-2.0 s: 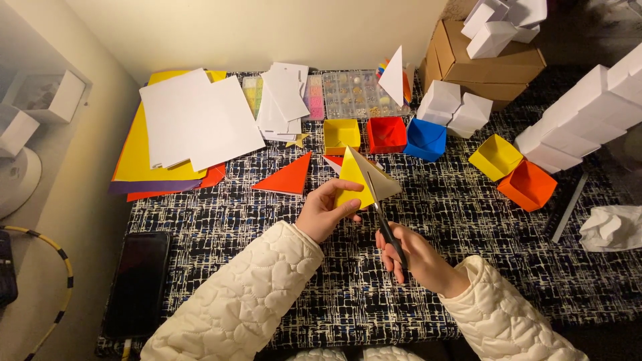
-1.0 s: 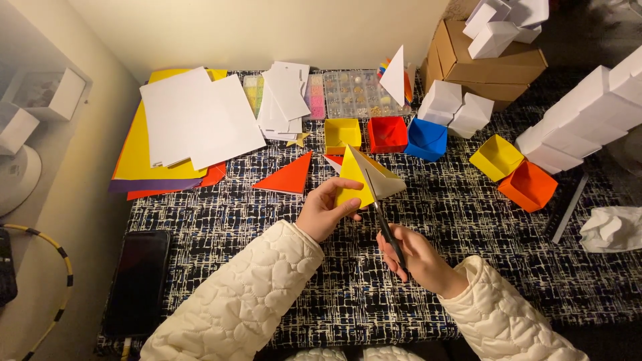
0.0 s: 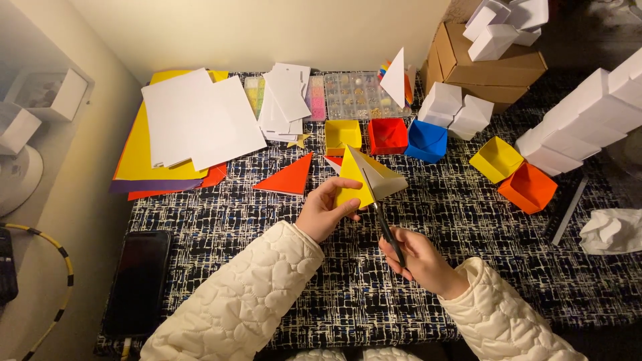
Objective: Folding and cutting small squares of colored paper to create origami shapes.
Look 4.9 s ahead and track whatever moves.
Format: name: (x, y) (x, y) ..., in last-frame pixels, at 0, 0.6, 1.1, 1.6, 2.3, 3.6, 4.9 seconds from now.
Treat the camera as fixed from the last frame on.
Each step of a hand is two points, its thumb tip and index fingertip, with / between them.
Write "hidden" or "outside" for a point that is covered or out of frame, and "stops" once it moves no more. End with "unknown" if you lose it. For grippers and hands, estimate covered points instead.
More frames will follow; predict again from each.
yellow origami paper with white back: (359, 179) (359, 179) (358, 180) (356, 184) (358, 189) (360, 193) (366, 201)
left hand: (360, 201)/(361, 184) (360, 200)/(360, 183) (360, 201)/(360, 182) (358, 201)/(345, 157) (362, 209)/(350, 161) (363, 214)/(355, 166) (370, 224)/(364, 173)

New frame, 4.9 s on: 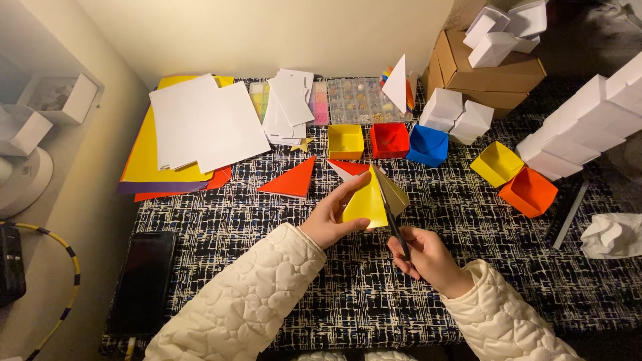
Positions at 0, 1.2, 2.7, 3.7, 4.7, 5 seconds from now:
black-handled scissors: (391, 221) (390, 221) (449, 208) stops
yellow origami paper with white back: (368, 203) (366, 206) (346, 189) (348, 188) (351, 190) (353, 190)
left hand: (373, 225)/(367, 175) (366, 230)/(365, 172) (355, 208)/(340, 161) (349, 203)/(351, 173) (356, 202)/(354, 171) (360, 208)/(358, 176)
right hand: (389, 237)/(396, 256) (388, 239)/(395, 258) (461, 231)/(476, 245) (337, 255)/(321, 231) (346, 250)/(333, 225) (347, 254)/(331, 237)

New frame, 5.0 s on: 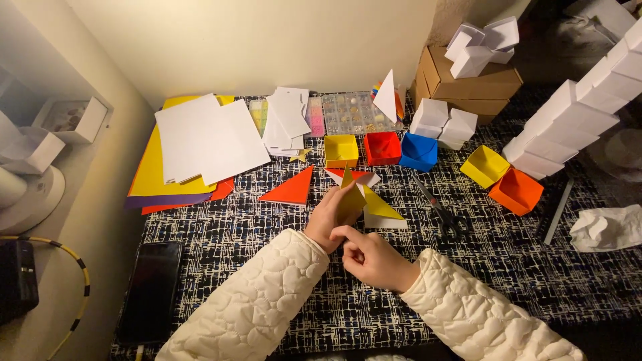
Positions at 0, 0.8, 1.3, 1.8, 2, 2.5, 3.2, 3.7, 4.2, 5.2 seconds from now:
yellow origami paper with white back: (350, 196) (317, 181) (363, 203) (380, 207) (381, 206) (373, 206) (359, 191) (358, 189) (361, 192) (374, 198)
yellow and white paper offcut: (381, 211) (353, 191) (359, 181) stops
left hand: (358, 213)/(354, 182) (334, 193)/(305, 159) (369, 230)/(353, 171) (364, 213)/(368, 217) (357, 203)/(365, 209) (341, 192)/(354, 202) (344, 198)/(353, 188) (347, 197)/(356, 194) (347, 198)/(356, 192) (351, 206)/(356, 195)
right hand: (347, 256)/(331, 240) (374, 182)/(371, 186) (361, 193)/(359, 191) (404, 179)/(392, 181) (408, 178)/(395, 177) (404, 182)/(393, 180) (394, 188)/(389, 188) (376, 207)/(383, 173) (375, 209)/(375, 181) (396, 188)/(395, 187)

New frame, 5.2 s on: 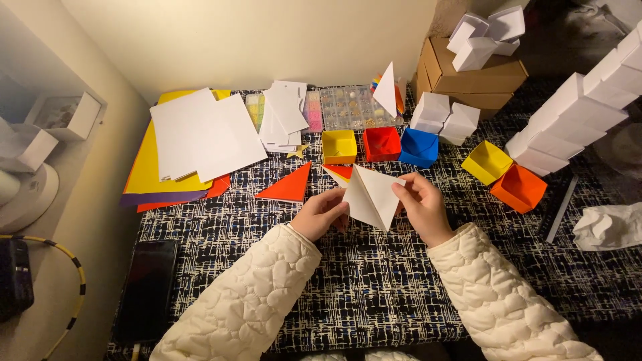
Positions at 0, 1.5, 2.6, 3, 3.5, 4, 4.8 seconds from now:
yellow origami paper with white back: (371, 197) (361, 232) (348, 212) (351, 212) (357, 198) (363, 199) (365, 210)
left hand: (348, 204)/(353, 193) (359, 205)/(355, 205) (326, 180)/(331, 184) (326, 178)/(332, 185) (328, 182)/(335, 174) (345, 198)/(348, 176) (336, 209)/(346, 190)
right hand: (394, 186)/(393, 185) (364, 223)/(363, 208) (374, 211)/(371, 213) (378, 208)/(373, 200) (386, 198)/(378, 189) (366, 220)/(370, 191) (383, 207)/(380, 184)

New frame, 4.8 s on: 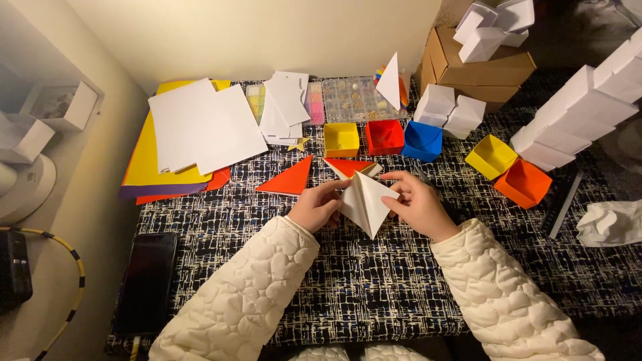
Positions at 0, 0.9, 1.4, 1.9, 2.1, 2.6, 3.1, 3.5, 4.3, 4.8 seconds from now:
yellow origami paper with white back: (367, 203) (366, 207) (367, 209) (366, 215) stops
left hand: (338, 201)/(348, 183) (332, 200)/(337, 194) (333, 201)/(341, 193) (336, 201)/(342, 202) (337, 204)/(341, 207) (363, 222)/(359, 201) (363, 223)/(357, 204) stops
right hand: (386, 200)/(383, 177) (390, 205)/(391, 201) (389, 207)/(390, 203) (390, 203)/(372, 196) (396, 206)/(375, 208) (394, 210)/(373, 215) (387, 220)/(373, 217) (383, 225)/(373, 218) stops

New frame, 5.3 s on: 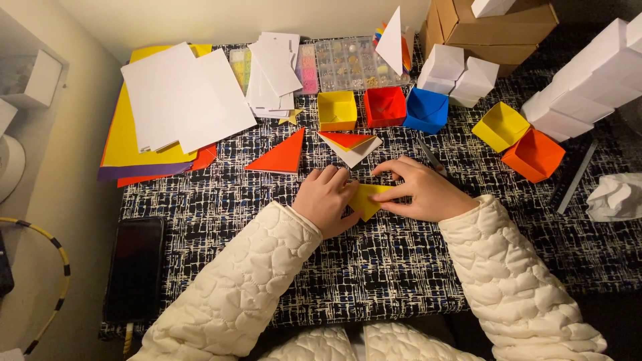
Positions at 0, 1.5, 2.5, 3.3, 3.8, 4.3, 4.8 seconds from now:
yellow and white paper offcut: (352, 153) (352, 153) (352, 153) (352, 153) (345, 156) (351, 169) (362, 175)
red and white paper offcut: (347, 140) (347, 140) (347, 140) (347, 140) (336, 142) (338, 157) (343, 168)
left hand: (358, 210)/(355, 187) (357, 214)/(360, 188) (335, 208)/(335, 186) (326, 184)/(320, 180) (327, 166)/(320, 164) (329, 160)/(335, 150) (336, 176)/(338, 155)
right hand: (380, 205)/(376, 203) (405, 191)/(406, 192) (368, 201)/(373, 193) (367, 167)/(364, 169) (354, 142)/(352, 143) (374, 170)/(366, 165) (395, 72)/(405, 45)

